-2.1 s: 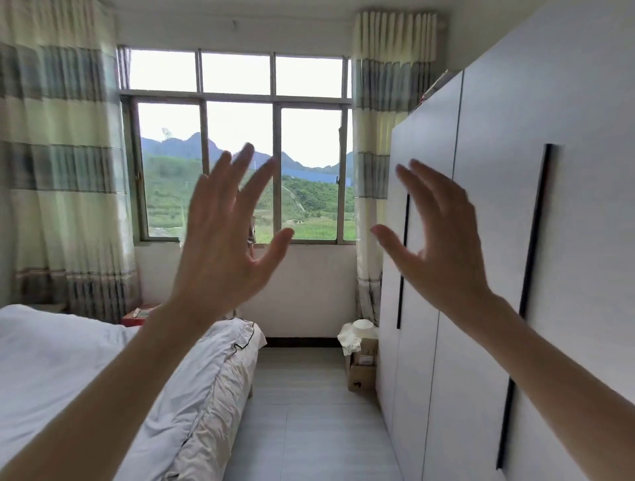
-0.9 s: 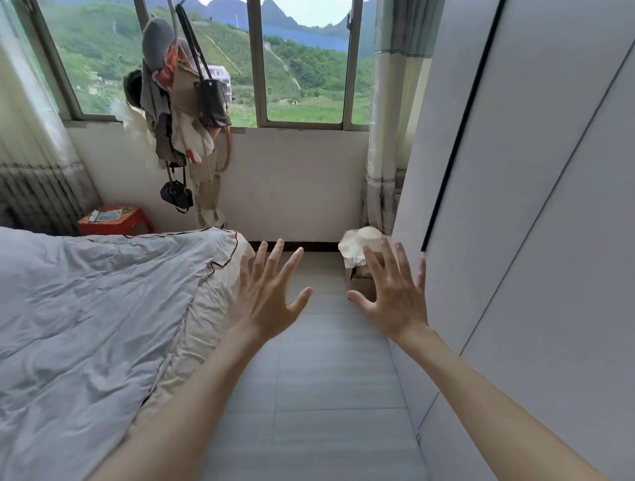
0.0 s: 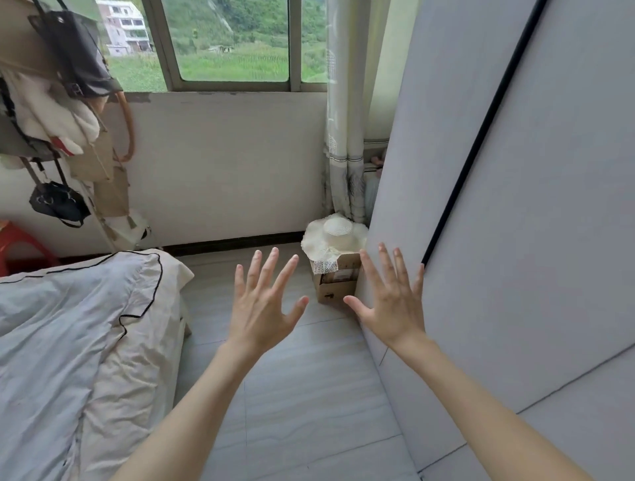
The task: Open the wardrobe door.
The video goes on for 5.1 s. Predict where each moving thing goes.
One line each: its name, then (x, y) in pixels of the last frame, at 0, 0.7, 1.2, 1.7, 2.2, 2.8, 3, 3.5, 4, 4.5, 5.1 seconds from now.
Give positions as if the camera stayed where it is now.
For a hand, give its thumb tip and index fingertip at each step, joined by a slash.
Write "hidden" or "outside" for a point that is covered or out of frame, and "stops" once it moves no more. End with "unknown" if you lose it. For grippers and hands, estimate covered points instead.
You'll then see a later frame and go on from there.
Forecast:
wardrobe door with black handle: (427, 149) (427, 149) (448, 98) (447, 98) (416, 118) (380, 118) (380, 111) (358, 99) stops
plain wardrobe door without handle: (536, 218) (536, 218) (536, 218) (536, 218) (536, 218) (536, 218) (536, 218) (536, 218) (536, 218) (536, 218) (619, 89)
left hand: (305, 297)/(293, 259) (381, 214)/(389, 193) (472, 158)/(475, 125) (456, 153)/(467, 128) (364, 140)/(371, 116) (283, 109)/(291, 97) (277, 114)/(284, 91) (283, 126)/(282, 97) (383, 141)/(399, 120) (519, 97)/(523, 55) (450, 105)/(454, 56)
right hand: (348, 297)/(365, 250) (423, 221)/(453, 201) (496, 195)/(517, 153) (494, 198)/(517, 157) (374, 151)/(388, 129) (305, 133)/(298, 101) (299, 128)/(289, 94) (304, 128)/(302, 99) (416, 144)/(439, 119) (541, 165)/(585, 105) (471, 157)/(531, 109)

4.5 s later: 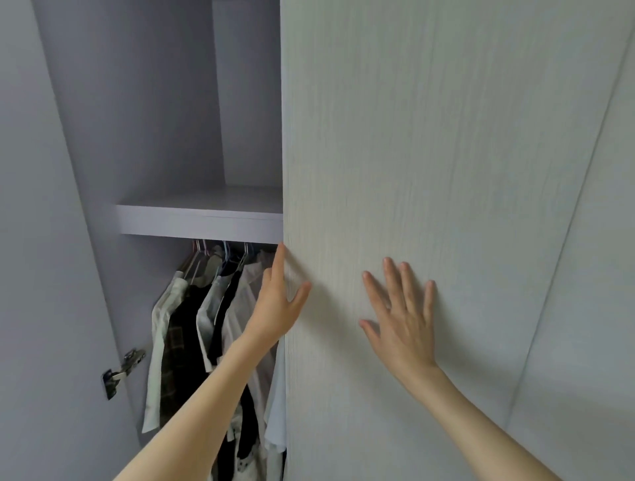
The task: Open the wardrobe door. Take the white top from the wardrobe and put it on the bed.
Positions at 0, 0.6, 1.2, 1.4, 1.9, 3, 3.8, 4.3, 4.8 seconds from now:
plain wardrobe door without handle: (427, 218) (419, 275) outside outside outside outside hidden hidden hidden
white ruffled top on red hanger: (156, 342) (156, 342) (156, 342) (156, 342) (156, 342) (156, 342) (156, 342) (156, 342) (179, 359)
white short skirt on hanger: hidden hidden hidden hidden hidden (178, 307) (178, 307) (184, 295) (199, 341)
left hand: (309, 281)/(279, 240) (289, 345)/(273, 295) outside unknown
right hand: (364, 328)/(370, 274) (352, 385)/(388, 316) outside outside unknown

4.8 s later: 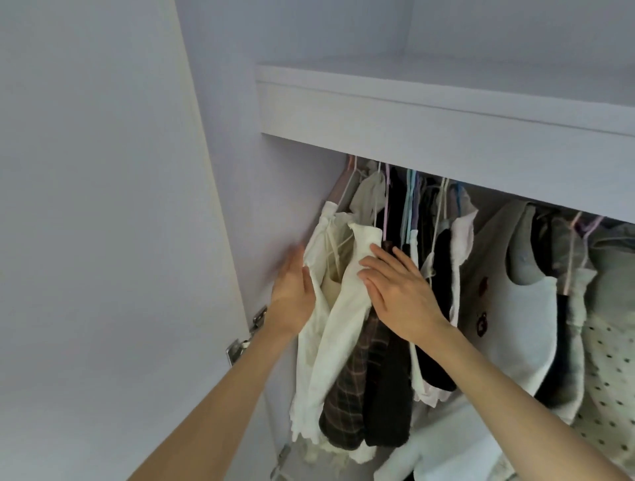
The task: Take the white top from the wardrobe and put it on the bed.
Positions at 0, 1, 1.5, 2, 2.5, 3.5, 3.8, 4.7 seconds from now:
white ruffled top on red hanger: (312, 317) (323, 308) (324, 313) (329, 344) (327, 367) (314, 360) (317, 358) (300, 462)
white short skirt on hanger: (344, 312) (356, 319) (367, 326) (404, 346) (419, 357) (399, 342) (408, 326) (423, 357)
left hand: (305, 266)/(302, 244) (335, 221)/(328, 224) (331, 202)/(329, 218) (329, 255)/(322, 262) (314, 304)/(308, 312) (307, 282)/(305, 294) (316, 276)/(311, 287) (264, 408)/(266, 418)
right hand: (369, 275)/(361, 274) (374, 267)/(371, 258) (388, 272)/(385, 266) (421, 278)/(421, 279) (421, 280)/(428, 289) (389, 224)/(398, 188) (399, 226)/(399, 192) (283, 298)/(284, 314)

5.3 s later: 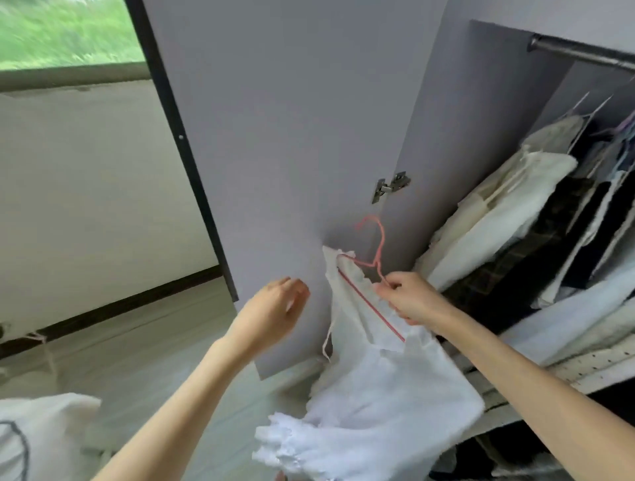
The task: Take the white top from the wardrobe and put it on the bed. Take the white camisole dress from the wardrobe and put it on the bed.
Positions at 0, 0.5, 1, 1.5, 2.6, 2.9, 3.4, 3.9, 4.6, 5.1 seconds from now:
white ruffled top on red hanger: (387, 402) (303, 416) outside hidden hidden outside outside outside outside hidden
left hand: (305, 290)/(307, 293) (91, 400)/(100, 398) unknown
right hand: (373, 283)/(385, 297) (195, 333)/(257, 346) outside unknown

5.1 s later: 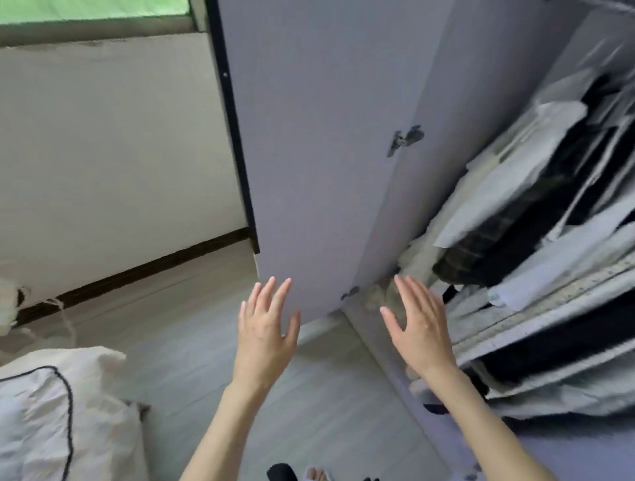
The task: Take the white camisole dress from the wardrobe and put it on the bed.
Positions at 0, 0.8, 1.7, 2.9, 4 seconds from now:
white camisole dress on wire hanger: (446, 218) (446, 218) (454, 213) (396, 286) (194, 371)
white short skirt on hanger: (516, 169) (518, 142) (555, 152) (541, 137) hidden
left hand: (297, 309)/(288, 282) (477, 142)/(486, 131) (541, 84)/(542, 90) (401, 197)/(403, 197) outside
right hand: (382, 305)/(395, 279) (535, 127)/(548, 119) (574, 146)/(583, 132) (448, 160)/(444, 182) outside

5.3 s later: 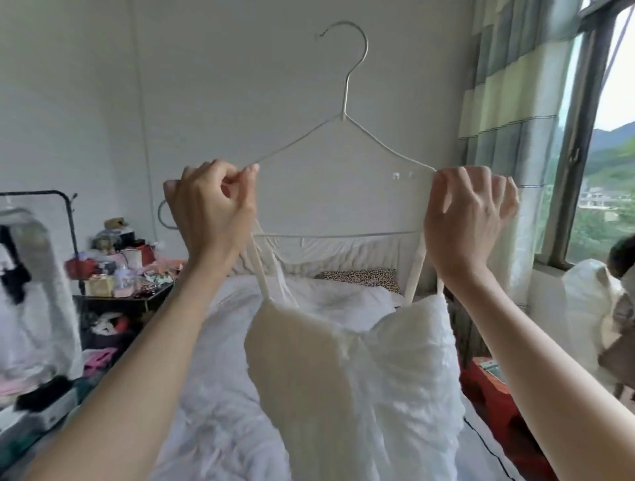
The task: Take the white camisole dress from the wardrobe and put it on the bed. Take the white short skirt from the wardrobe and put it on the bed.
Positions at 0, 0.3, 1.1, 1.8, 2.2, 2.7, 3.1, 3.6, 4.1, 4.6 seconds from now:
white camisole dress on wire hanger: (357, 397) (247, 350) (272, 364) (278, 404) outside outside outside hidden hidden hidden
left hand: (249, 161)/(242, 184) (183, 176)/(179, 194) (248, 292)/(242, 300) (264, 344)/(260, 347) (271, 338)/(272, 334) (288, 377)/(292, 373) (340, 418)/(352, 409) outside unknown
right hand: (448, 176)/(438, 183) (332, 191)/(328, 196) (314, 298)/(311, 299) (313, 351)/(314, 354) (306, 346)/(312, 339) (330, 377)/(344, 372) outside unknown

